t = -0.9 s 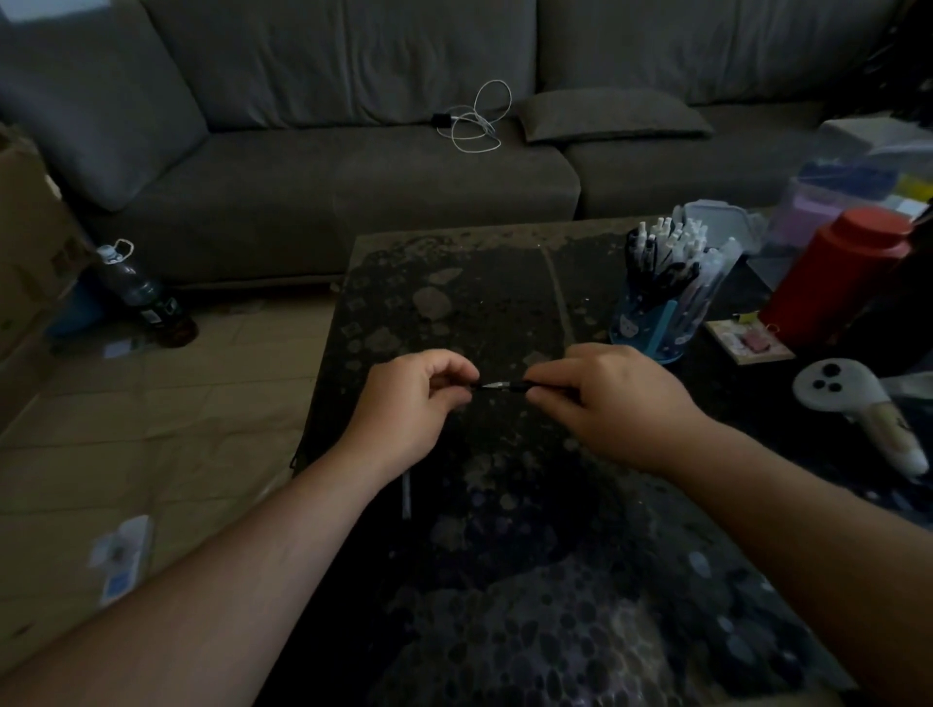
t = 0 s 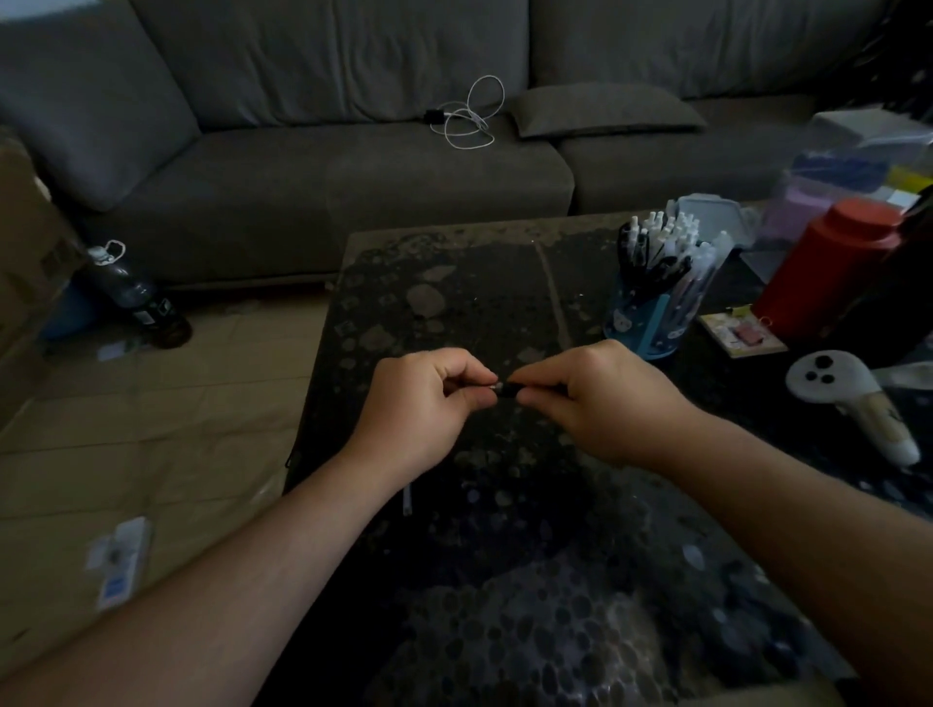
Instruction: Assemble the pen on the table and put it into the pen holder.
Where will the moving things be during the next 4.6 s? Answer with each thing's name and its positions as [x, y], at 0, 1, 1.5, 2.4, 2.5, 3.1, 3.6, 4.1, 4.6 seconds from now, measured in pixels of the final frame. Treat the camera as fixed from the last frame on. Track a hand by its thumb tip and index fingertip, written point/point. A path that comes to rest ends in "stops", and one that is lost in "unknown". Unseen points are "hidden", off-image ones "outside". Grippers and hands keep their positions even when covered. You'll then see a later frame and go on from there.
black pen with clear barrel: [536, 389] [731, 164] [693, 187] [684, 270] [685, 272] hidden hidden hidden hidden
black pen with clear barrel: [407, 497] [407, 497] [407, 497] [407, 497] [407, 497] [407, 497] [418, 428] [514, 353] [508, 363]
small dark pen cap: [485, 388] [768, 92] [721, 143] hidden hidden hidden hidden hidden hidden
small dark pen cap: hidden [387, 430] [387, 430] [387, 430] [387, 430] [387, 430] [383, 425] [418, 364] [444, 359]
left hand: [493, 396]/[502, 383] [534, 395]/[545, 348] [550, 404]/[568, 367] [547, 408]/[566, 386] [546, 408]/[566, 387] [376, 379]/[405, 367] [404, 439]/[394, 422] [414, 366]/[428, 363] [447, 360]/[461, 351]
right hand: [517, 392]/[494, 376] [751, 125]/[815, 47] [703, 171]/[744, 116] [693, 235]/[692, 234] [696, 236]/[700, 240] [526, 362]/[511, 348] [429, 455]/[434, 445] [523, 356]/[504, 335] [512, 361]/[497, 350]

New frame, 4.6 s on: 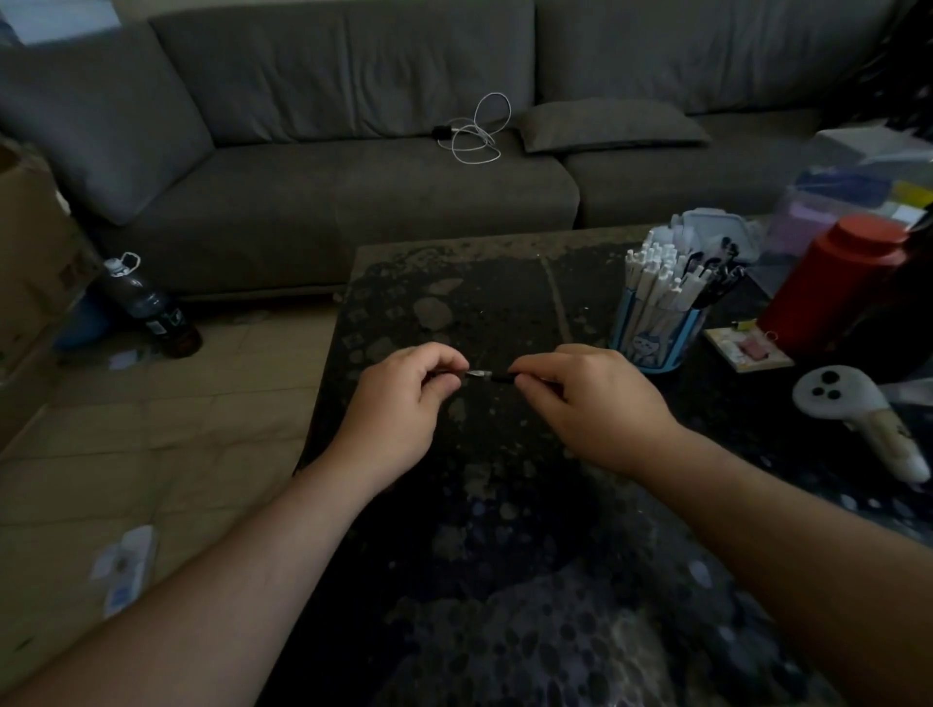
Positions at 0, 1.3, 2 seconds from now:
black pen with clear barrel: [513, 378] [861, 182] [700, 283]
small dark pen cap: [450, 373] [900, 136] [709, 257]
left hand: [453, 374]/[467, 364] [536, 393]/[532, 357] [557, 401]/[564, 380]
right hand: [517, 375]/[502, 364] [883, 169]/[924, 105] [730, 241]/[713, 235]

